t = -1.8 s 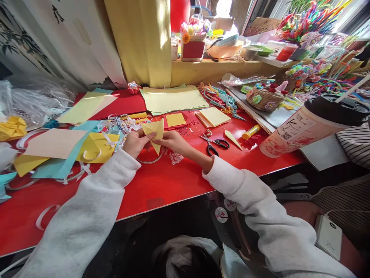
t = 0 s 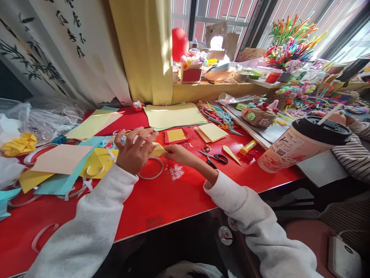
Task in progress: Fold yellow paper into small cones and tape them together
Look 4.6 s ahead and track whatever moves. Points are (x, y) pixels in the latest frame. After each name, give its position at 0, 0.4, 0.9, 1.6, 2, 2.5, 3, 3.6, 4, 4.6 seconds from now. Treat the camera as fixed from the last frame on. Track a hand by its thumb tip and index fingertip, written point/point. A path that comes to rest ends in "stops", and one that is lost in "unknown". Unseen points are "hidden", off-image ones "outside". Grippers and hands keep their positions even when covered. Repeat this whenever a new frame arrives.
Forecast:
pale yellow folded paper: (158, 150) (164, 145) (162, 162) (163, 163) (166, 163) (168, 158) (168, 157) (153, 155) (153, 150) (160, 143)
left hand: (153, 146)/(155, 136) (155, 147)/(154, 147) unknown
right hand: (163, 155)/(169, 158) (169, 137)/(169, 139) (161, 143)/(163, 148) (161, 141)/(165, 148) (160, 145)/(168, 149) (164, 143)/(171, 148) (164, 141)/(171, 146) (157, 157)/(169, 162) (157, 154)/(163, 159) (164, 148)/(160, 149)

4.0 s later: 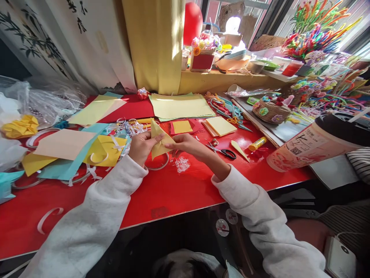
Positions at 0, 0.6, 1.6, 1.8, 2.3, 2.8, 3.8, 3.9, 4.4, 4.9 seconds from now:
pale yellow folded paper: (160, 140) (169, 133) (166, 131) (166, 131) (166, 131) (165, 133) (164, 140) (165, 141) (170, 140) (174, 138)
left hand: (164, 136)/(162, 137) (160, 144)/(169, 138) (166, 137)/(162, 140) (165, 137)/(161, 139) (165, 138)/(161, 138) (165, 140)/(156, 128) (172, 144)/(164, 142) (172, 145)/(164, 143) (175, 150)/(166, 145) (175, 148)/(171, 145)
right hand: (165, 144)/(170, 150) (172, 138)/(168, 139) (168, 143)/(165, 137) (168, 141)/(164, 138) (169, 139)/(165, 138) (166, 143)/(165, 142) (165, 155)/(161, 139) (164, 155)/(162, 146) (167, 141)/(174, 144) (172, 137)/(172, 139)

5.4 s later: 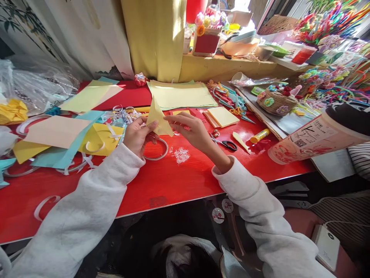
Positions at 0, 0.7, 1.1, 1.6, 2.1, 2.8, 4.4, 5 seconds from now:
pale yellow folded paper: (158, 120) (162, 118) (164, 121) (167, 122) (162, 122) (164, 123) (160, 123) (159, 123)
left hand: (160, 123)/(153, 123) (168, 131)/(162, 123) (170, 134)/(166, 127) (169, 132)/(169, 129) (169, 135)/(166, 126) (171, 135)/(167, 128) unknown
right hand: (174, 124)/(165, 119) (169, 128)/(169, 130) (167, 129)/(169, 132) (169, 129)/(173, 133) (169, 126)/(171, 126) (170, 127)/(174, 132) (165, 130)/(170, 137) (166, 129)/(169, 133)

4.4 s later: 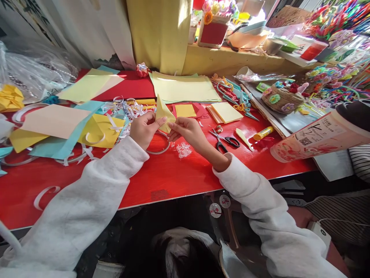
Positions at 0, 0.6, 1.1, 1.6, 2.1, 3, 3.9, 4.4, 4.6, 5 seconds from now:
pale yellow folded paper: (164, 115) (162, 115) (166, 122) (171, 123) (174, 126) (173, 128) (176, 127) stops
right hand: (168, 123)/(173, 130) (170, 121)/(173, 126) (170, 122)/(174, 126) (173, 122)/(173, 123) (178, 122)/(170, 118) (173, 121)/(171, 128) (174, 122)/(171, 127) stops

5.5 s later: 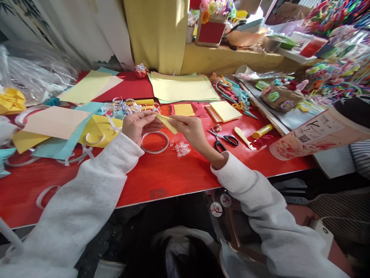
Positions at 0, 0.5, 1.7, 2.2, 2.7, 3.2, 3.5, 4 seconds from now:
left hand: (156, 116)/(158, 115) (159, 117)/(160, 114) (158, 113)/(160, 115) (150, 110)/(154, 116) (153, 112)/(156, 117) (157, 118)/(160, 114) (154, 117)/(158, 114) (154, 116)/(158, 111)
right hand: (170, 120)/(166, 118) (173, 122)/(168, 125) (170, 123)/(172, 129) stops

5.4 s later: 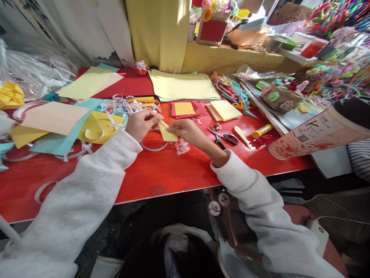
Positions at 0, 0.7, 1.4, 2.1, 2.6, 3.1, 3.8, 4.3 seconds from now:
pale yellow folded paper: (166, 132) (166, 119) (166, 123) (164, 129) (166, 132) (162, 129) (159, 126) (157, 124)
left hand: (162, 119)/(161, 120) (170, 125)/(167, 118) (165, 124)/(171, 119) (167, 125)/(167, 127) (167, 127)/(165, 128) (170, 125)/(163, 126) (166, 122)/(161, 124) (162, 118)/(158, 121)
right hand: (166, 129)/(171, 134) (170, 119)/(174, 123) (174, 123)/(168, 121) (166, 129)/(168, 137) (167, 129)/(165, 138) (167, 133)/(166, 138) stops

